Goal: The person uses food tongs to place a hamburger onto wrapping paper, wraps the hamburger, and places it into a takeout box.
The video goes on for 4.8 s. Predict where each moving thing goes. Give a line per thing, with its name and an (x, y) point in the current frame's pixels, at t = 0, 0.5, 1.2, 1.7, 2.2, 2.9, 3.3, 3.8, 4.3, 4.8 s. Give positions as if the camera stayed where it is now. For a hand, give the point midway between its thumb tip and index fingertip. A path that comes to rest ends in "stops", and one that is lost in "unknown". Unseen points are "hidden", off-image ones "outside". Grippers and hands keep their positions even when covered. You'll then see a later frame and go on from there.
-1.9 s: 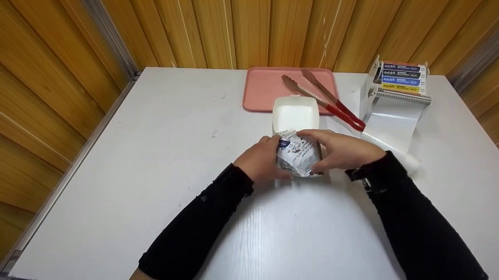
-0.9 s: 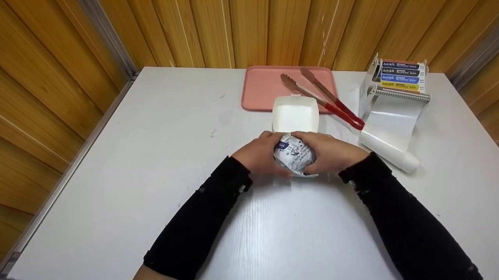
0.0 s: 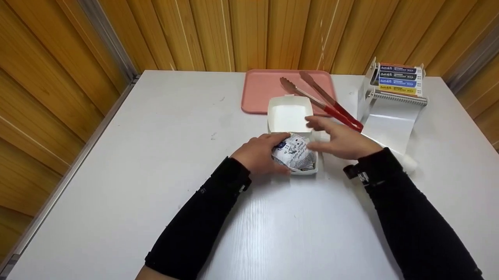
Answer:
paper-wrapped hamburger: (295, 153) (297, 157) (294, 146) (290, 142) hidden hidden hidden hidden hidden hidden
left hand: (295, 156) (297, 160) (292, 147) (284, 144) (280, 130) (286, 138) (282, 134) stops
right hand: (309, 136) (316, 117) (311, 111) (307, 129) (305, 139) (295, 142) stops

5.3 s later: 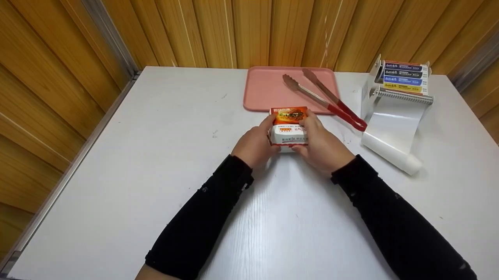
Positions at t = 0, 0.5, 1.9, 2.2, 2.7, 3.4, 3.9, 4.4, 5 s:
left hand: (282, 134) (283, 134) (294, 130) (295, 129) (294, 130) (287, 128) (286, 129) (285, 129) (293, 131)
right hand: (301, 137) (299, 136) (305, 132) (307, 130) (305, 130) (309, 128) (312, 128) (310, 130) (310, 133)

